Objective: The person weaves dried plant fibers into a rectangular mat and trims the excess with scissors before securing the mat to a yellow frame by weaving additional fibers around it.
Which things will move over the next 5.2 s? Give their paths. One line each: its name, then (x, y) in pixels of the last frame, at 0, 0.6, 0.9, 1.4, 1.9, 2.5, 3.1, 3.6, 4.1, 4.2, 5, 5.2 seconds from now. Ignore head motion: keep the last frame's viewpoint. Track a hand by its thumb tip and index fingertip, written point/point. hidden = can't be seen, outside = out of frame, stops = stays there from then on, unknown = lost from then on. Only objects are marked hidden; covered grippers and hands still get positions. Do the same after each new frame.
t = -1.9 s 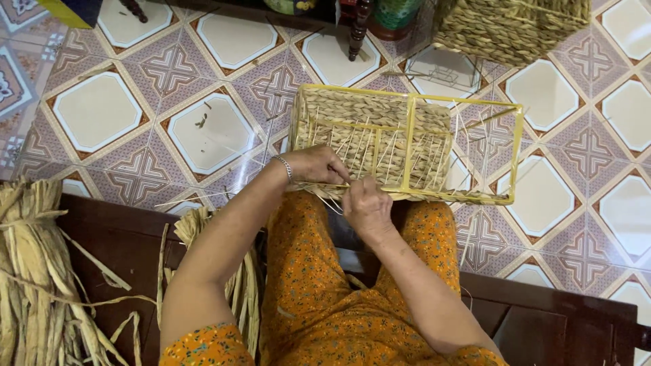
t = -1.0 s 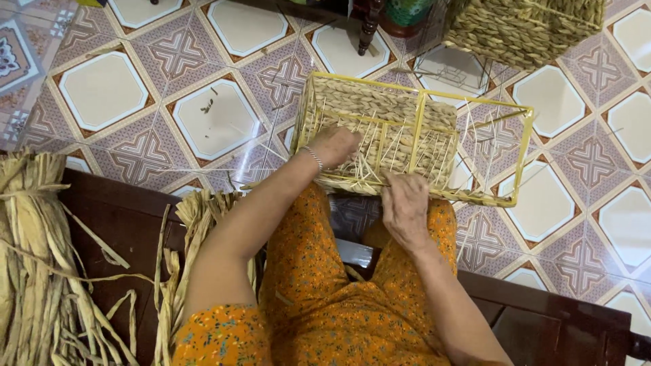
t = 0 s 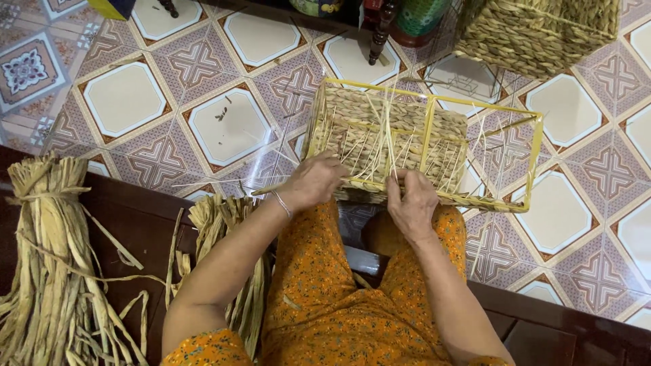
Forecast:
left hand: (336, 177)/(342, 178) (361, 181)/(358, 184) (350, 162)/(348, 169) (340, 149)/(336, 154) (309, 133)/(313, 138) (329, 183)/(336, 173) (338, 189)/(338, 189) (336, 175)/(323, 137) (381, 193)/(374, 183) (378, 191)/(373, 178) (372, 144)/(374, 137) (385, 145)/(366, 131)
right hand: (392, 178)/(397, 178) (377, 191)/(399, 168) (382, 190)/(397, 173) (381, 190)/(395, 173) (382, 191)/(397, 173) (394, 188)/(395, 175) (409, 181)/(412, 160) (418, 179)/(417, 172) (399, 176)/(403, 174) (401, 177)/(405, 176) (401, 177)/(416, 157) (399, 176)/(420, 154)

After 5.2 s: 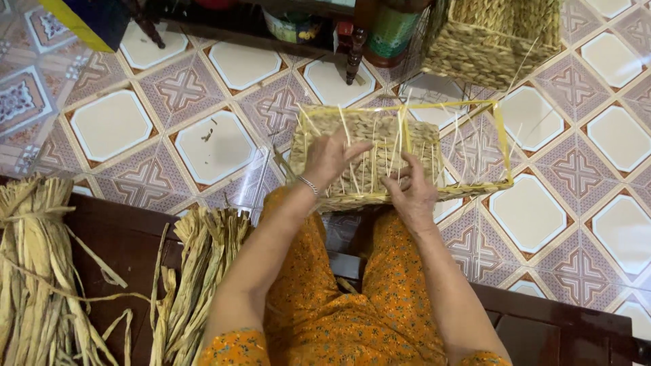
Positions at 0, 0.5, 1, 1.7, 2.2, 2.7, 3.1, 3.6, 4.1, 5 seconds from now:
yellow wire frame with woven fiber mat: (404, 158) (407, 150) (408, 152) (406, 152) (415, 150) (410, 149) (413, 151) (402, 156) (405, 152) (408, 154)
left hand: (367, 149)/(349, 138) (288, 186)/(289, 175) (296, 206)/(295, 205) (303, 221)/(311, 203) (298, 213)/(309, 198) (318, 183)/(325, 177) (300, 170)/(307, 163) (283, 182)/(283, 167) (303, 194)/(306, 192) (299, 194)/(302, 192)
right hand: (382, 178)/(400, 156) (350, 197)/(347, 190) (334, 197)/(336, 185) (333, 198)/(336, 184) (338, 214)/(335, 218) (330, 200)/(326, 214) (329, 211)/(330, 213) (306, 195)/(306, 187) (311, 190)/(312, 189) (308, 205)/(312, 198)

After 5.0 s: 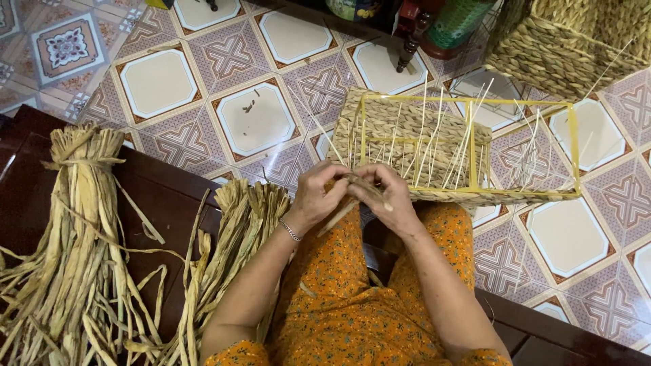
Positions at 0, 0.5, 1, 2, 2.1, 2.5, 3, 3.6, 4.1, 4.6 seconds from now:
left hand: (344, 177)/(347, 175) (341, 169)/(345, 167) (312, 182)/(323, 197) (372, 178)/(368, 181) (374, 182)/(371, 181) (367, 180)/(362, 179) (372, 180)/(363, 182) (375, 187)/(369, 184) (360, 192)/(361, 173) (369, 187)/(362, 163)
right hand: (354, 189)/(359, 182) (372, 177)/(372, 173) (381, 156)/(374, 157) (375, 192)/(369, 205) (374, 191)/(369, 205) (373, 191)/(370, 206) (373, 192)/(374, 205) (373, 191)/(375, 197) (395, 240)/(393, 238) (396, 248)/(399, 234)

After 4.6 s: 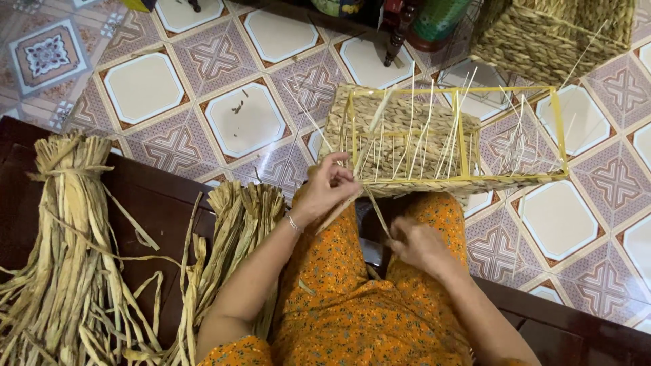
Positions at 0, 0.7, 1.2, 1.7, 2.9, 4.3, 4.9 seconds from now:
left hand: (359, 181)/(352, 158) (361, 174)/(353, 170) (354, 182)/(347, 173) (346, 180)/(346, 176) (360, 180)/(359, 178) (368, 180)/(366, 180) (362, 173)/(363, 176)
right hand: (390, 242)/(393, 228) (376, 198)/(380, 201) (379, 202)/(381, 205) (376, 203)/(381, 208) (376, 187)/(373, 178) (372, 191)/(375, 209) (370, 194)/(373, 208)

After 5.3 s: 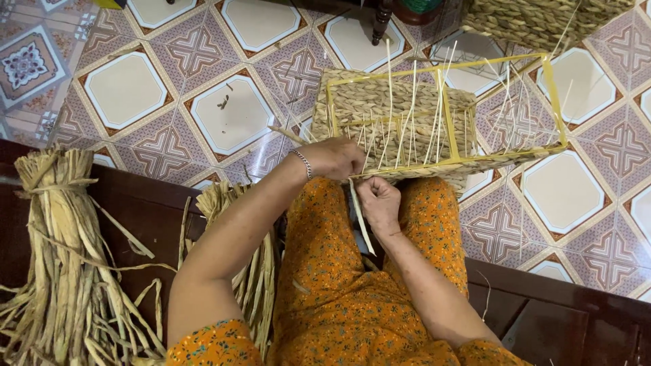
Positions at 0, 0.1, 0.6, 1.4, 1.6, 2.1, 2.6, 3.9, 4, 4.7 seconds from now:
left hand: (342, 169)/(348, 175) (341, 170)/(348, 177) (347, 186)/(364, 158) (346, 192)/(357, 166) (353, 183)/(353, 174) (351, 162)/(356, 146) (341, 130)/(345, 123) (357, 164)/(358, 159) (357, 165)/(358, 160) (347, 169)/(361, 155)
right hand: (360, 183)/(362, 195) (360, 184)/(360, 191) (362, 183)/(366, 188) (367, 211)/(375, 208) (364, 208)/(381, 206) (362, 189)/(365, 188) (363, 179)/(362, 190) (363, 179)/(368, 176) stops

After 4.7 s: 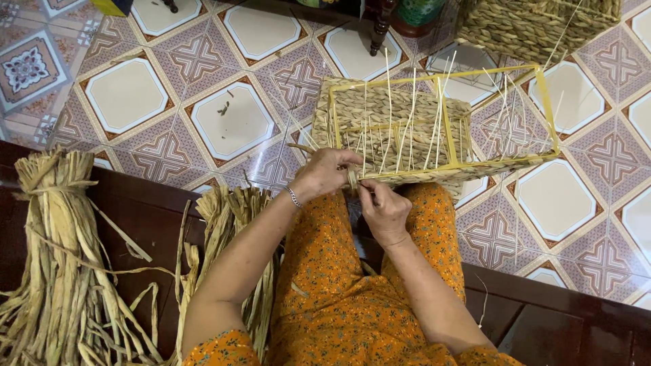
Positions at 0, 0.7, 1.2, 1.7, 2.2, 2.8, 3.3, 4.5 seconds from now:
left hand: (347, 176)/(361, 162) (349, 192)/(359, 167) (347, 185)/(348, 177) (342, 183)/(348, 177) (349, 191)/(355, 168) (348, 156)/(348, 134) (340, 150)/(347, 147) (345, 174)/(359, 168)
right hand: (363, 184)/(369, 186) (355, 228)/(355, 227) (360, 206)/(359, 204) (335, 218)/(340, 224) (378, 198)/(374, 209) (352, 200)/(356, 192) (360, 186)/(361, 197) (359, 185)/(361, 198)

